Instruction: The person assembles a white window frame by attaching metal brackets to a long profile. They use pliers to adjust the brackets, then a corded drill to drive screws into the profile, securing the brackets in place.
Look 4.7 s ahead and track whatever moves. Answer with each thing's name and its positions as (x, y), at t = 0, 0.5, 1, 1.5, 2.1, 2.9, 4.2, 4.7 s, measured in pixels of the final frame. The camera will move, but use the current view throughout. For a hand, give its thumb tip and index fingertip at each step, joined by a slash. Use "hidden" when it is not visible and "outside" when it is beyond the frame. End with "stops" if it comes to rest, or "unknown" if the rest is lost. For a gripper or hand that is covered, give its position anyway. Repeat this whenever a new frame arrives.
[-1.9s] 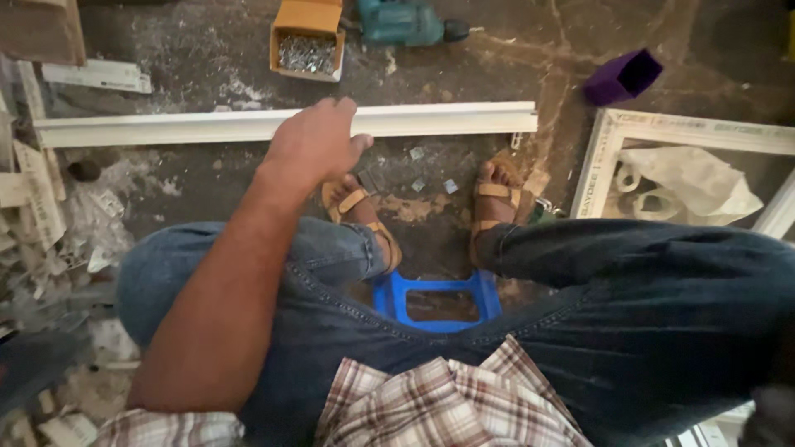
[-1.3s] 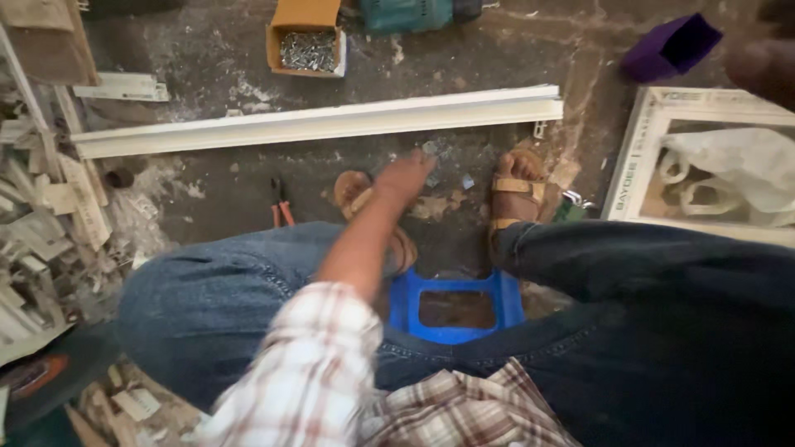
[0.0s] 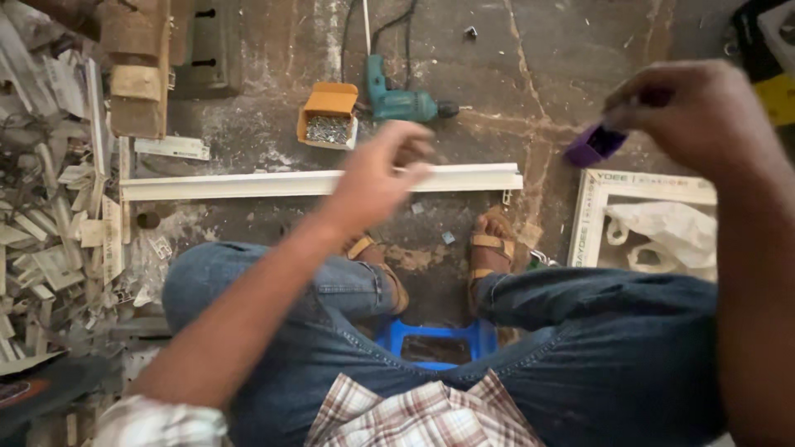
small dark shiny metal clip: (471, 34) (471, 34) (471, 34) (471, 34) (471, 34) (471, 34) (471, 34) (497, 55)
left hand: (423, 173)/(420, 143) (304, 142)/(287, 135) (335, 188)/(315, 170) (297, 218)/(282, 204) (291, 219)/(274, 202) (291, 218)/(271, 202) (346, 224)/(332, 199) (350, 212)/(334, 179)
right hand: (609, 114)/(611, 94) (639, 84)/(649, 66) (641, 100)/(644, 84) (524, 190)/(533, 181) (511, 181)/(531, 175) (507, 180)/(523, 181) (475, 58)/(474, 36) (485, 61)/(490, 53)

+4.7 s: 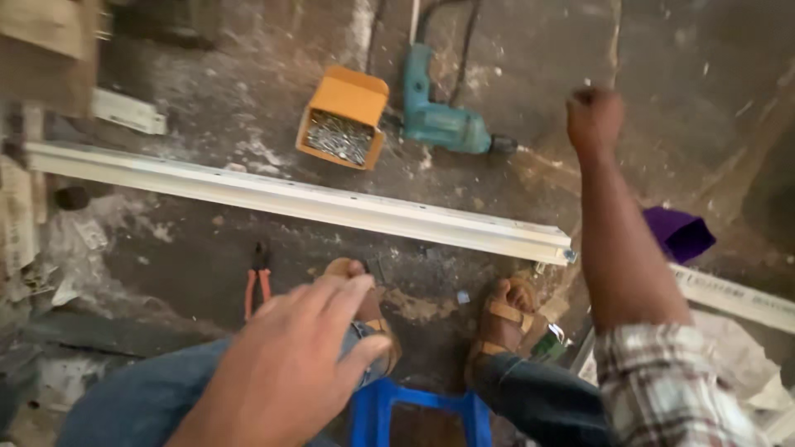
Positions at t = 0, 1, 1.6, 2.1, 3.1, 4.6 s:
teal corded drill: (441, 123) (441, 123) (441, 123) (441, 123) (441, 123) outside
small dark shiny metal clip: (585, 92) (653, 414) (536, 351) (492, 327) hidden hidden
left hand: (374, 347)/(356, 280) (415, 290)/(386, 247) (401, 285)/(377, 236) (394, 279)/(367, 235) (335, 170)/(338, 166) (518, 325)/(535, 327)
right hand: (561, 88)/(570, 76) (644, 400)/(646, 377) (659, 288)/(647, 270) (504, 335)/(488, 314) (475, 176)/(477, 148) outside

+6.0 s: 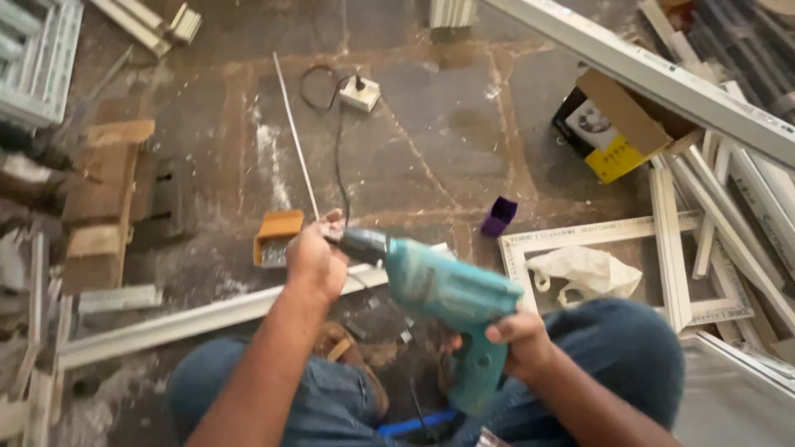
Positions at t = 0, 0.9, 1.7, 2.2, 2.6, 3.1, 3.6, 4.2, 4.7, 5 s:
teal corded drill: (447, 292) (481, 274) (482, 269) (480, 264) (510, 273) (505, 266) (502, 266) stops
silver screw: hidden (364, 196) (374, 200) (387, 197) (441, 235) (444, 244) (446, 251) stops
left hand: (331, 220)/(337, 213) (353, 188)/(365, 188) (369, 196)/(382, 197) (368, 211)/(374, 218) (440, 265)/(447, 245) (456, 270)/(473, 258) (457, 273)/(475, 264) stops
right hand: (495, 332)/(450, 300) (521, 308)/(476, 288) (517, 302)/(484, 264) (515, 279)/(484, 262) (520, 276)/(519, 274) (509, 259)/(510, 266) (503, 262)/(510, 269) (497, 262)/(507, 263) (495, 264)/(512, 264) (492, 267)/(506, 269)

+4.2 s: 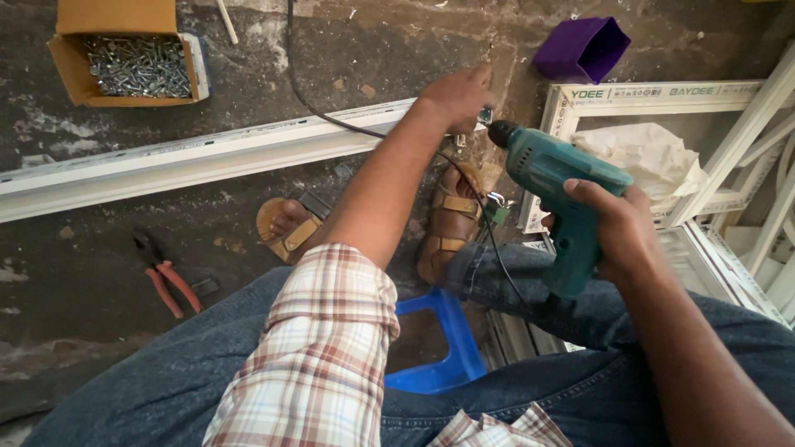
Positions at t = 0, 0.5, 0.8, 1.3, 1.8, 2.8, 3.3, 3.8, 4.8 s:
teal corded drill: (562, 174) (560, 172) (556, 171) (555, 172) (552, 171) (551, 158) (548, 154) (544, 153) (549, 149)
left hand: (462, 120)/(491, 108) (460, 120)/(493, 111) (463, 117)/(491, 110) (463, 120)/(492, 106) (465, 113)/(492, 107) (471, 107)/(496, 102) (475, 108)/(501, 94) (473, 111)/(500, 101) (490, 104)/(503, 85)
right hand: (573, 186)/(571, 165) (568, 187)/(576, 165) (560, 187)/(565, 172) (557, 188)/(557, 181) (552, 186)/(551, 177) (550, 176)/(557, 156) (549, 174)/(553, 157) (553, 168)/(555, 156) (556, 166)/(558, 161)

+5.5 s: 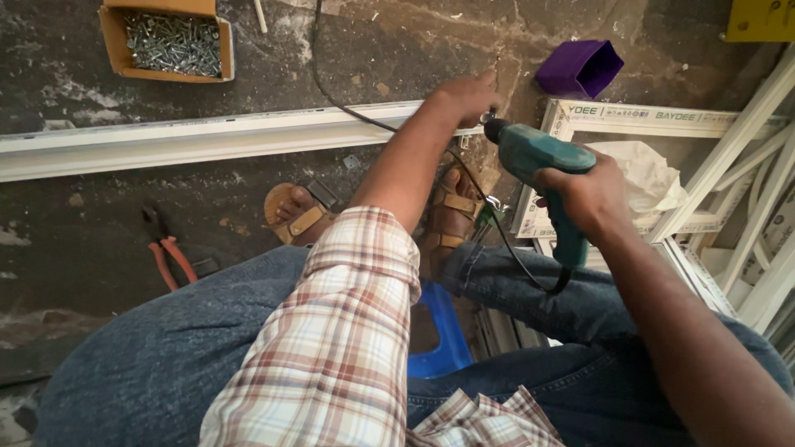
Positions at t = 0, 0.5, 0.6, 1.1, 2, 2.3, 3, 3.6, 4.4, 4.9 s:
teal corded drill: (543, 156) (542, 156) (539, 157) (536, 155) (685, 209) (674, 256) (618, 281) (618, 260) (618, 261) (636, 255)
silver screw: hidden hidden hidden hidden hidden hidden hidden (443, 57) (458, 76) (508, 115)
left hand: (504, 105)/(498, 84) (486, 116)/(500, 109) (487, 116)/(499, 107) (508, 114)/(506, 101) (436, 53)/(430, 42) (434, 18)/(448, 25) (425, 60)/(428, 64) (435, 45)/(444, 62) (446, 58)/(455, 50) (482, 87)/(476, 66)
right hand: (541, 178)/(549, 160) (541, 179)/(550, 153) (541, 183)/(552, 152) (534, 187)/(545, 148) (730, 250)/(672, 198) (730, 300)/(668, 226) (665, 336)/(616, 251) (657, 320)/(616, 242) (662, 322)/(612, 239) (681, 324)/(636, 240)

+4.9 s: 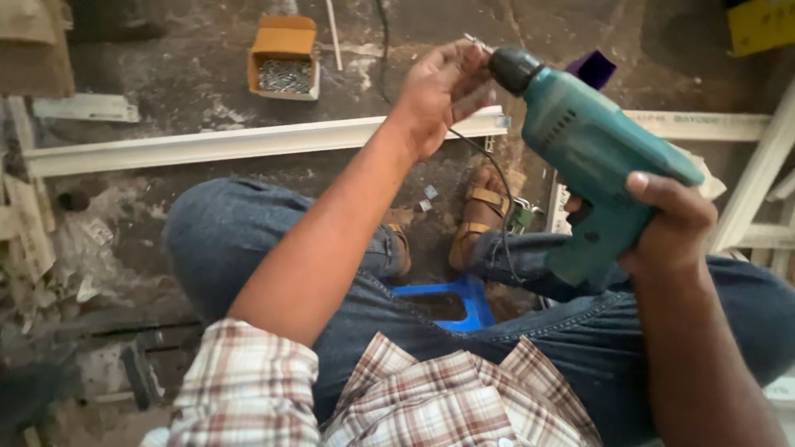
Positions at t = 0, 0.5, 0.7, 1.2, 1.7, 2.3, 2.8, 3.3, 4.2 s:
teal corded drill: (594, 143) (594, 149) (591, 144) (659, 126) (615, 128) (620, 126) (613, 131) (585, 145) (560, 146)
silver screw: (471, 38) hidden hidden hidden hidden hidden (536, 104) hidden hidden
left hand: (474, 59)/(475, 57) (489, 134)/(485, 110) (489, 134)/(490, 110) (534, 176)/(533, 174) (530, 184)/(528, 181) (549, 156)/(552, 146) (532, 88)/(539, 96) (530, 123)/(534, 130) (516, 130)/(524, 125)
right hand: (636, 184)/(600, 142) (605, 143)/(599, 141) (605, 139)/(601, 136) (684, 128)/(661, 134) (643, 128)/(619, 130) (647, 131)/(624, 126) (638, 132)/(614, 128) (590, 152)/(592, 140) (562, 152)/(566, 154)

